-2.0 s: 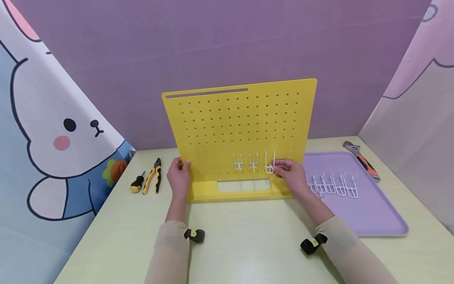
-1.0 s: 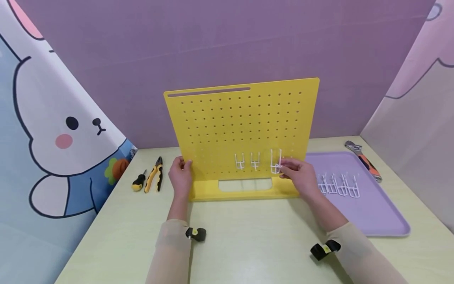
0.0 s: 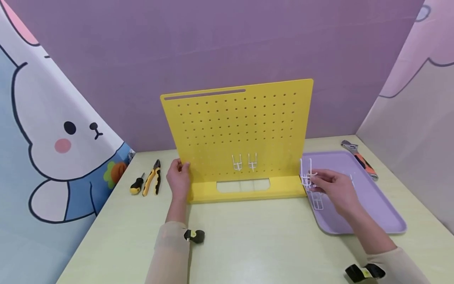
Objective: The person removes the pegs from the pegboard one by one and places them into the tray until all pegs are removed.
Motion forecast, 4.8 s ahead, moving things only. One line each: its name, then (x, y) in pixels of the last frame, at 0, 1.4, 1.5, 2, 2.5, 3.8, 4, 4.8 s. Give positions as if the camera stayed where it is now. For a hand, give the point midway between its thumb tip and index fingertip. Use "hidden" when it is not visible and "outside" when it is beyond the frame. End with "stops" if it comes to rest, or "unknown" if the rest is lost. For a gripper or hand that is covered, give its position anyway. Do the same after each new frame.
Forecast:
white wire double peg hook: (306, 176) (332, 202) (332, 203) (329, 206) stops
right hand: (310, 175) (337, 204) (336, 205) (335, 208) (335, 208) (306, 161) (290, 161) (259, 162)

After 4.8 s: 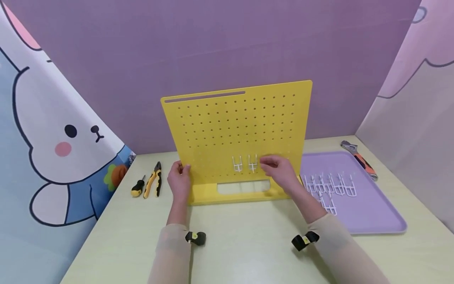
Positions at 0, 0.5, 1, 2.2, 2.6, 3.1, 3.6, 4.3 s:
white wire double peg hook: (253, 164) (252, 164) (248, 166) (257, 167) (269, 170) (287, 173) (317, 179) (344, 191)
right hand: (260, 163) (256, 163) (249, 165) (258, 165) (271, 166) (290, 169) (319, 173) (347, 186)

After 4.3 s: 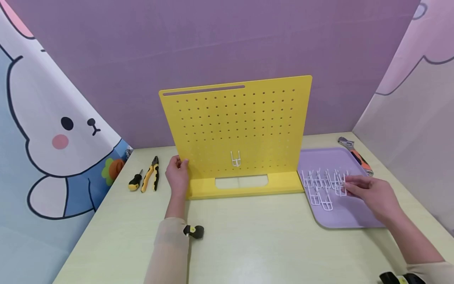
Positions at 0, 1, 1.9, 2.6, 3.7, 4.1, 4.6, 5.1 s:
white wire double peg hook: (340, 186) (336, 198) stops
right hand: (343, 182) (338, 196) (325, 160) (284, 155) (246, 156) (240, 157) (237, 158) (234, 159)

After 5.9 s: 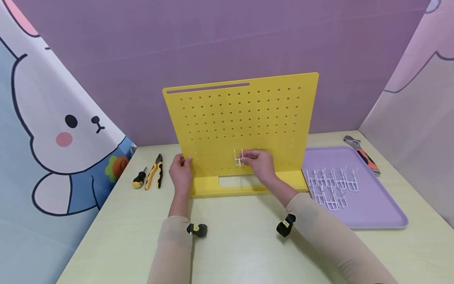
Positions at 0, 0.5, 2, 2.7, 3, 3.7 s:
white wire double peg hook: (238, 159) (245, 163) (341, 183) (357, 195) (356, 197) (353, 199)
right hand: (240, 158) (247, 160) (343, 180) (360, 194) stops

